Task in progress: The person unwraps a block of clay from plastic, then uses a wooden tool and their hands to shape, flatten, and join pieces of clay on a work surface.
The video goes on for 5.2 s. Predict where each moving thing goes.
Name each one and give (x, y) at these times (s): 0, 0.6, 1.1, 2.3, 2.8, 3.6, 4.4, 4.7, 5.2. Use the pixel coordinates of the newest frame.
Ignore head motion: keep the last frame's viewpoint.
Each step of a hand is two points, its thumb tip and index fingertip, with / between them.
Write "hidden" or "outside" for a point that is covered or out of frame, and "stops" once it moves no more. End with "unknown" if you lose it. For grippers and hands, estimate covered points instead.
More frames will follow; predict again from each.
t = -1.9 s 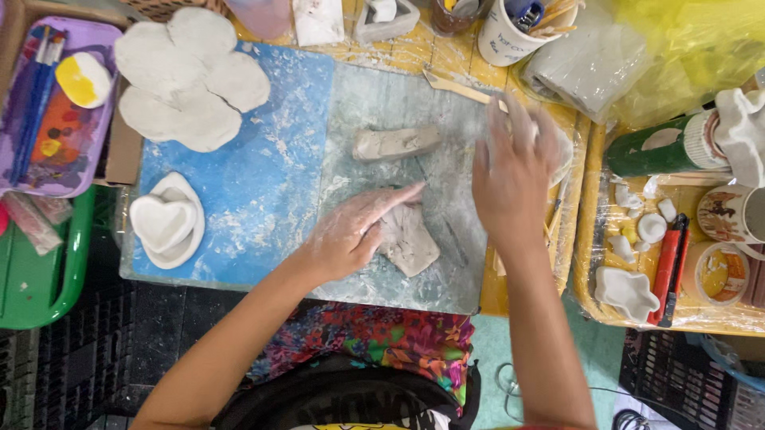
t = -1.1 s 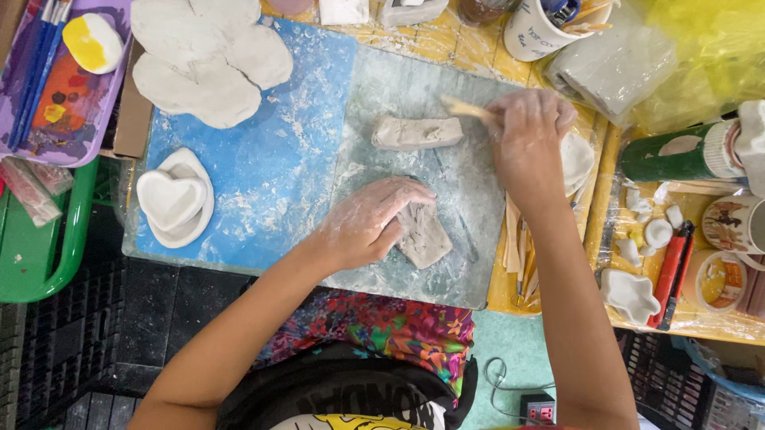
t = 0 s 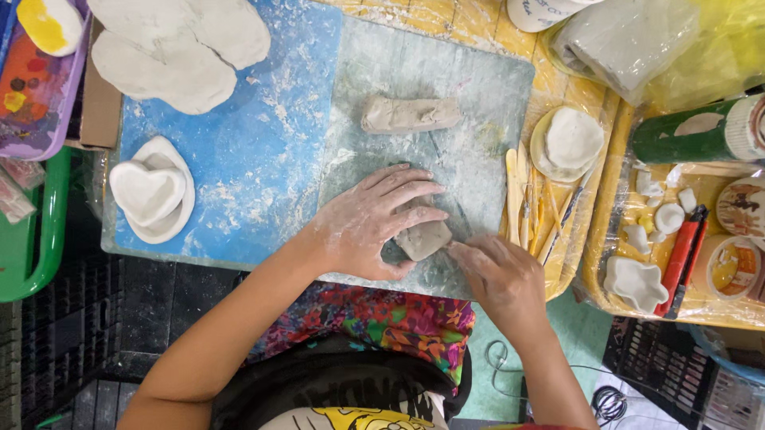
wide lump of grey clay: (416, 229) (416, 228) (414, 228) (396, 214) (399, 215) (409, 212) stops
wooden clay knife with angled blade: (454, 248) (455, 217) (453, 216) (503, 227) (472, 204) (479, 304) stops
flat wooden spatula tool: (524, 191) (524, 191) (524, 191) (524, 191) (524, 191) (524, 191) (556, 207) (545, 208) (540, 213)
left hand: (407, 268)/(443, 217) (406, 272)/(448, 179) (407, 272)/(444, 175) (397, 265)/(384, 167) (399, 274)/(396, 178) (422, 260)/(416, 173) (424, 258)/(416, 171) stops
right hand: (464, 264)/(456, 249) (466, 232)/(470, 218) (453, 229)/(453, 211) (513, 252)/(518, 238) (461, 258)/(472, 230) (507, 255)/(534, 250) (568, 252)/(571, 256) (536, 261)/(549, 262) (541, 269)/(557, 274)

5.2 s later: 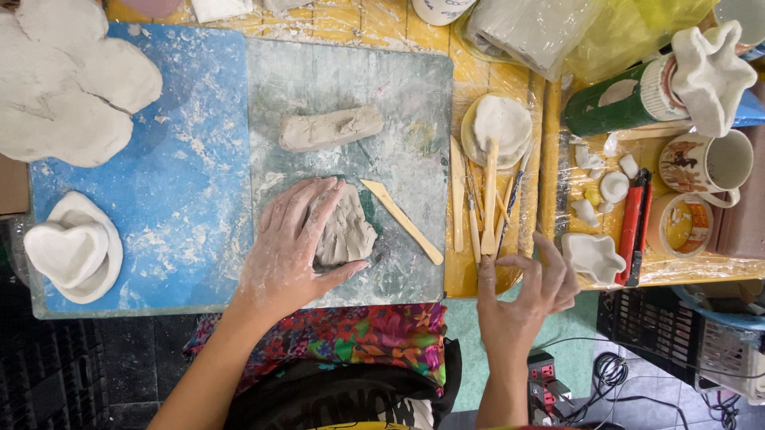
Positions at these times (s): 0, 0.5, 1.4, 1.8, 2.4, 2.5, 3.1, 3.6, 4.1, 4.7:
wide lump of grey clay: (342, 226) (342, 222) (322, 312) stops
thin pointed wooden modeling tool: (501, 227) (501, 227) (467, 159) (389, 21) (404, 40) (406, 45) (336, 1) (356, 12) (363, 11) (360, 0)
left hand: (365, 267)/(339, 185) (364, 264)/(337, 183) (402, 180)/(404, 177) (364, 72)/(374, 48) (358, 65)/(368, 36) (360, 70)/(374, 35) outside outside (334, 3)/outside (354, 19)/outside
right hand: (488, 262)/(504, 265) (486, 260)/(507, 263) (500, 163)/(503, 141) (385, 78)/(392, 7) (424, 59)/outside (432, 54)/outside (388, 55)/(398, 32) (375, 46)/(375, 23) (372, 32)/(387, 35) (379, 30)/(392, 28)

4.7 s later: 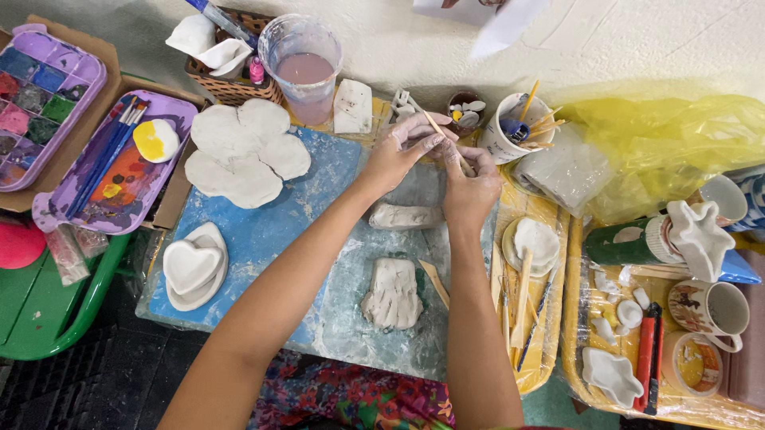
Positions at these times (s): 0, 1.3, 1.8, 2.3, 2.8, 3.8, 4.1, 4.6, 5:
thin pointed wooden modeling tool: (440, 134) (434, 126) (427, 123) (434, 123) (432, 124) (430, 113) (435, 109) (425, 112) (428, 129)
left hand: (439, 138)/(448, 121) (422, 119)/(436, 104) (420, 118)/(435, 106) (434, 136)/(444, 103) (434, 139)/(443, 104) (422, 126)/(440, 115) (417, 124)/(434, 110) (411, 114)/(441, 113) (428, 136)/(423, 133)
right hand: (449, 150)/(457, 151) (440, 154)/(444, 133) (435, 155)/(440, 136) (444, 163)/(447, 136) (441, 159)/(444, 137) (437, 147)/(448, 120) (433, 157)/(444, 115) (436, 158)/(434, 127) (448, 146)/(452, 125)

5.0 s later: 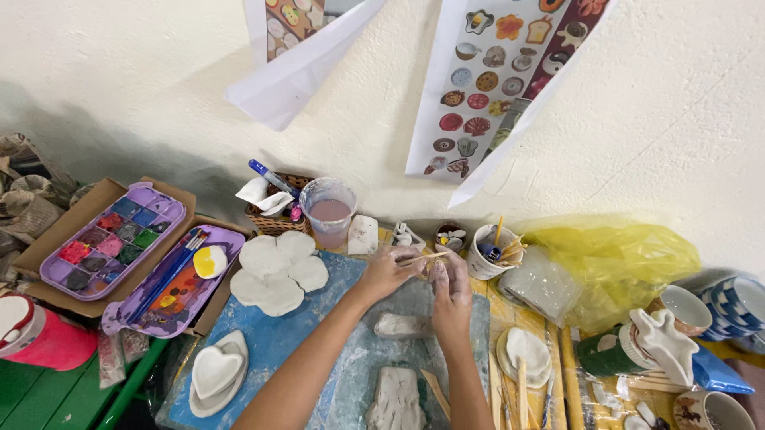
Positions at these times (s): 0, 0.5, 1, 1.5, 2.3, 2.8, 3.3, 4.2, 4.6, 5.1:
thin pointed wooden modeling tool: (424, 257) (425, 259) (428, 253) (418, 234) (409, 229) (413, 237) (417, 238) (413, 234) (411, 232) (405, 231)
left hand: (425, 262)/(422, 260) (426, 265)/(422, 262) (408, 242)/(415, 240) (417, 245)/(431, 229) (407, 234)/(419, 227) (411, 240)/(419, 242) (412, 246)/(420, 239) (409, 238)/(418, 234) (407, 238)/(415, 230) (403, 234)/(410, 234)
right hand: (440, 270)/(442, 254) (443, 266)/(439, 258) (456, 266)/(456, 268) (422, 273)/(426, 274) (415, 280)/(420, 269) (422, 275)/(426, 266) stops

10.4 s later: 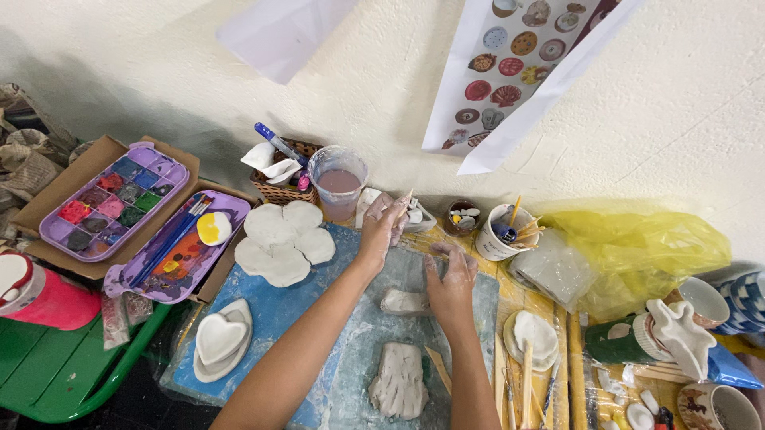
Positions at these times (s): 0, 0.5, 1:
left hand: (403, 203)/(400, 210) (414, 209)/(413, 213) (414, 208)/(419, 205)

